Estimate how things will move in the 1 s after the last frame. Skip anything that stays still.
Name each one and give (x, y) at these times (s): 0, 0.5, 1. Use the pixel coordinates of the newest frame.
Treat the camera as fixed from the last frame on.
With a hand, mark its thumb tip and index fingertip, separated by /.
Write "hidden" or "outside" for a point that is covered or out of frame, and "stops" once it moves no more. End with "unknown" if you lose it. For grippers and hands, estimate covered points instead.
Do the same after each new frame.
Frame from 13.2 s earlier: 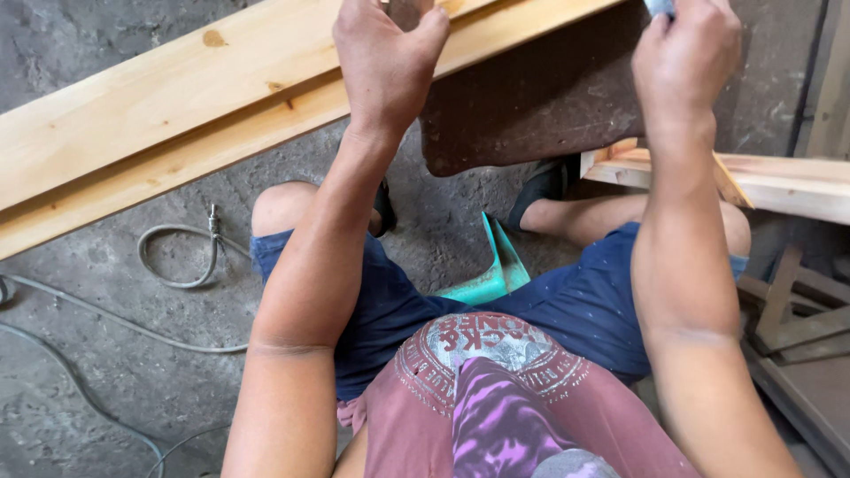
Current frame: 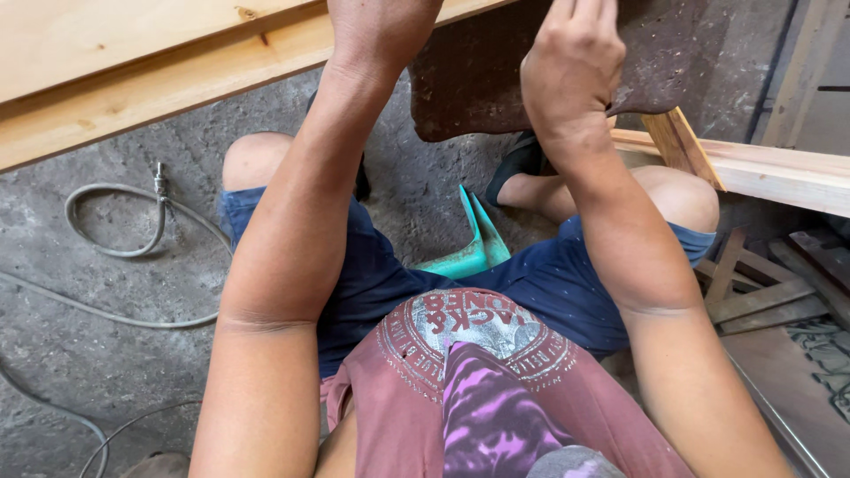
right hand: (576, 36)/(569, 21) (579, 18)/(573, 17) outside

